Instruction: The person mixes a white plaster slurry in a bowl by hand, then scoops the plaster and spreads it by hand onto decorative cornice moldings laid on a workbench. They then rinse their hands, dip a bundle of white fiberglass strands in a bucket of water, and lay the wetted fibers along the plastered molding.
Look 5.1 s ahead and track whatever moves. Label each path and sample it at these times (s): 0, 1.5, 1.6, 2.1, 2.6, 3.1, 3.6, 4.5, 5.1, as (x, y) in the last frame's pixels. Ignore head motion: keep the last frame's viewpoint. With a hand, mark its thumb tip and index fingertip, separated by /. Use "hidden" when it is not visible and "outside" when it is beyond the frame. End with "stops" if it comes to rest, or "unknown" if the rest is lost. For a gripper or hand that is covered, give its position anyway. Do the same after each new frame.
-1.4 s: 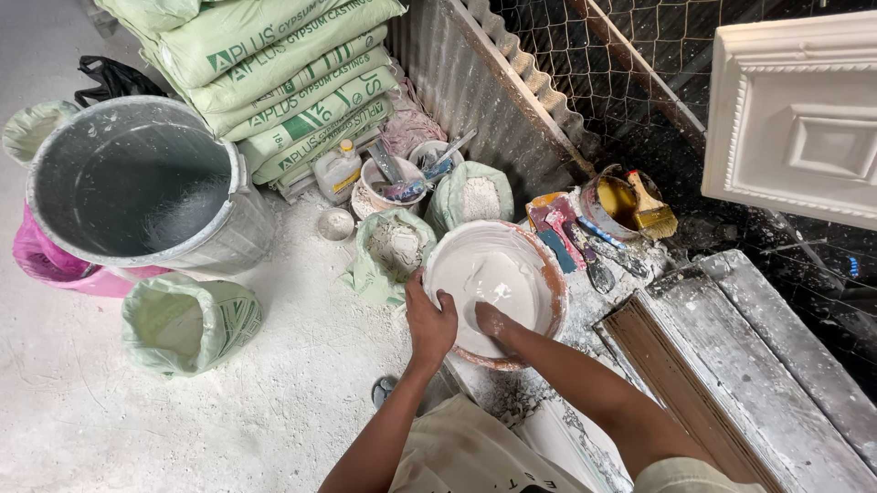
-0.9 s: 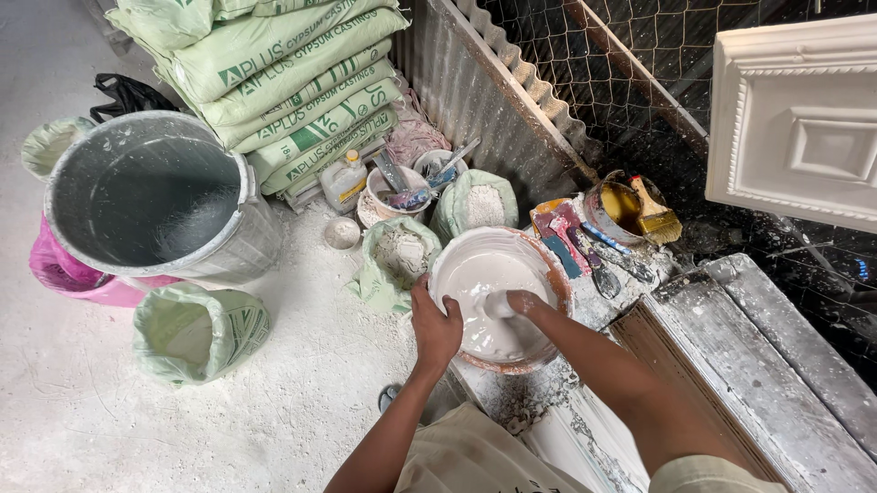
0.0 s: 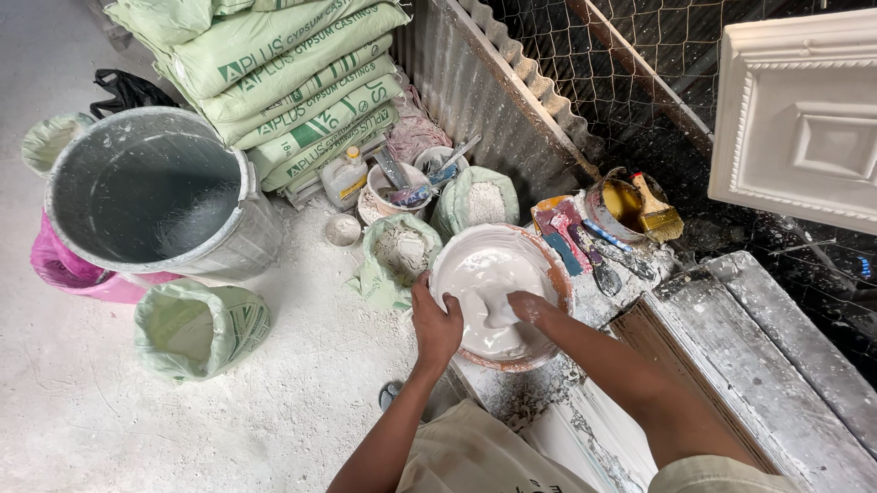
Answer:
right hand: (484, 315)/(488, 319) (464, 322)/(465, 323) (467, 316)/(468, 318) (477, 343)/(480, 343) (475, 302)/(483, 302) (490, 326)/(495, 323) (474, 330)/(479, 329) (490, 332)/(495, 331) (479, 339)/(484, 341)

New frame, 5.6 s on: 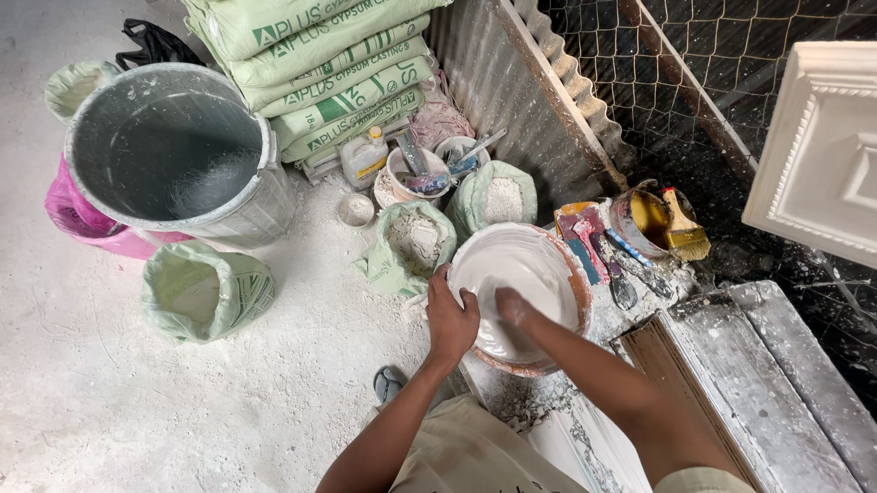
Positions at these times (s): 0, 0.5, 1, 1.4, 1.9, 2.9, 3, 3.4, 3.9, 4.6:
left hand: (463, 291)/(445, 266) (463, 292)/(445, 265) (463, 291)/(445, 265) (464, 291)/(446, 265) (464, 294)/(444, 267) (458, 291)/(441, 266) (456, 289)/(439, 264) (444, 282)/(428, 258) (446, 272)/(432, 255) (449, 270)/(434, 253)
right hand: (476, 308)/(481, 311) (496, 301)/(502, 305) (488, 332)/(494, 335) (477, 299)/(485, 303) (485, 309)/(491, 314) (477, 290)/(484, 296) (467, 295)/(474, 301) (483, 311)/(490, 315) (468, 319)/(476, 323) (473, 321)/(481, 325)

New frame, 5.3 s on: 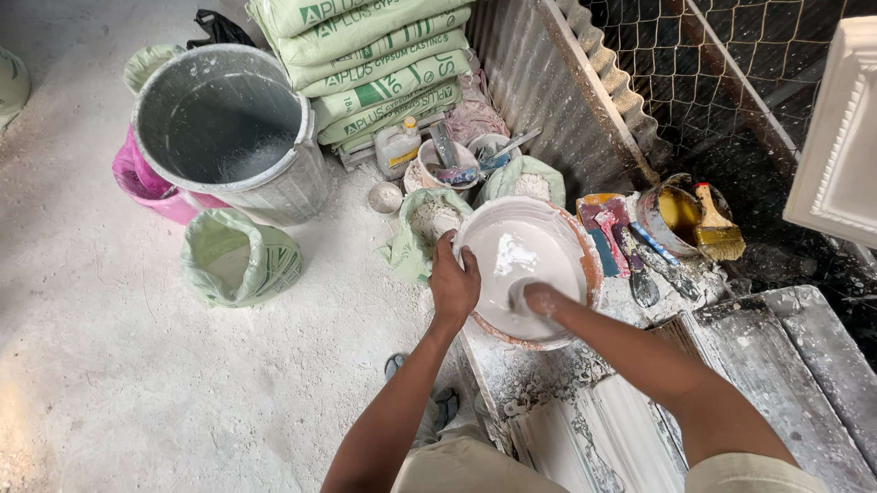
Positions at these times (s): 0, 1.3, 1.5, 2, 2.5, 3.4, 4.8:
left hand: (465, 248)/(452, 232) (470, 248)/(455, 229) (469, 248)/(455, 229) (471, 251)/(457, 232) (473, 258)/(457, 238) (477, 266)/(460, 246) (478, 266)/(461, 245)
right hand: (504, 298)/(512, 305) (512, 275)/(521, 285) (491, 281)/(500, 291) (501, 272)/(511, 282) (510, 273)/(519, 284) (484, 307)/(494, 319) (501, 304)/(500, 322)

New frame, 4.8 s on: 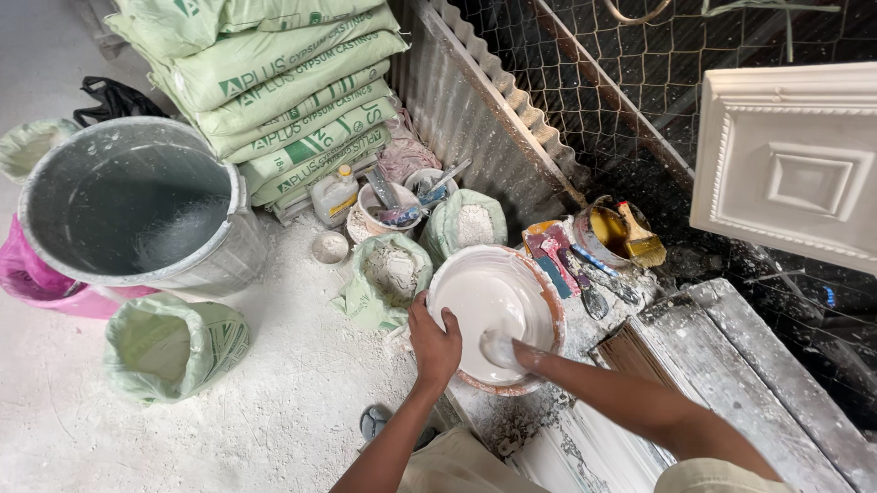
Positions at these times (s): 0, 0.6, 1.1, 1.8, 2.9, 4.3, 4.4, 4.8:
right hand: (471, 339)/(473, 357) (485, 273)/(488, 292) (489, 281)/(494, 294) (463, 302)/(484, 279) (472, 338)/(476, 320) (461, 327)/(459, 325) (464, 347)/(457, 343) (484, 308)/(473, 301)

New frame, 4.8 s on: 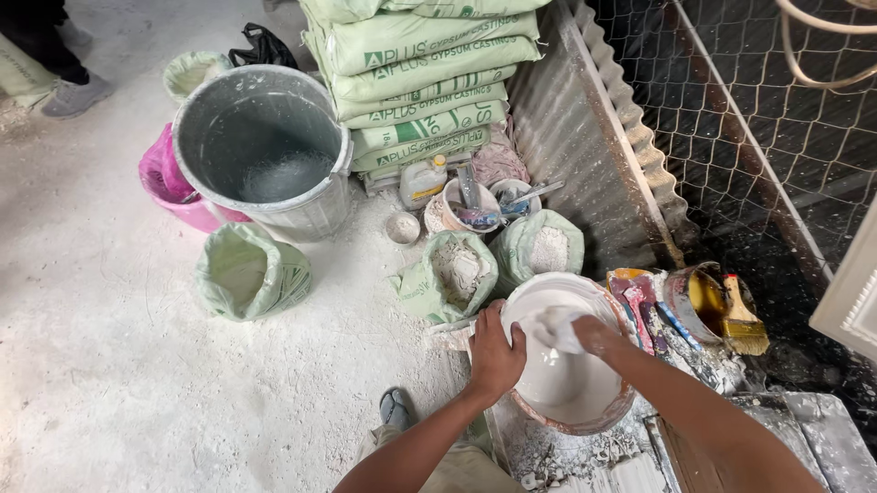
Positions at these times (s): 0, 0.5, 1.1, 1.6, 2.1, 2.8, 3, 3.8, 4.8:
small rectangular scoop with black handle: hidden hidden hidden hidden hidden (533, 291) (540, 297) (552, 301) (516, 324)
left hand: (516, 327)/(500, 302) (511, 323)/(495, 301) (496, 324)/(483, 304) (478, 318)/(467, 300) (552, 388)/(550, 355) (526, 300)/(515, 305) (533, 310)/(516, 306) (537, 306)/(522, 281) (498, 320)/(499, 306)
right hand: (539, 334)/(529, 323) (519, 360)/(504, 356) (564, 324)/(566, 319) (534, 322)/(533, 334) (625, 393)/(624, 379) outside outside outside/(677, 486) outside

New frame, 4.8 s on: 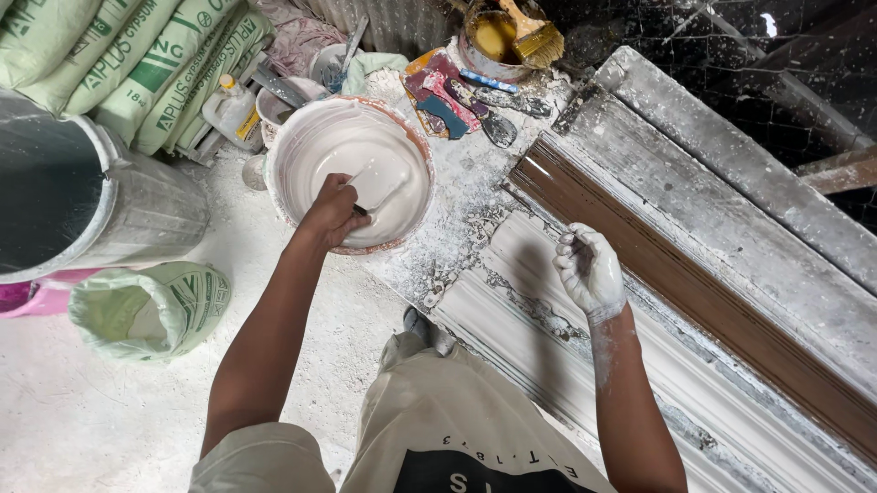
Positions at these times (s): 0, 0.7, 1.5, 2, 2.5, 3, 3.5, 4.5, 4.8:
small rectangular scoop with black handle: (377, 183) (424, 126) (503, 149) (538, 176) (689, 277) outside outside outside outside
left hand: (355, 192)/(353, 179) (392, 148)/(395, 126) (487, 149)/(487, 134) (524, 168)/(527, 150) (683, 272)/(690, 253) outside outside outside outside
right hand: (584, 233)/(576, 230) (664, 285)/(656, 280) (707, 360)/(702, 356) (717, 396)/(714, 391) outside outside outside outside outside

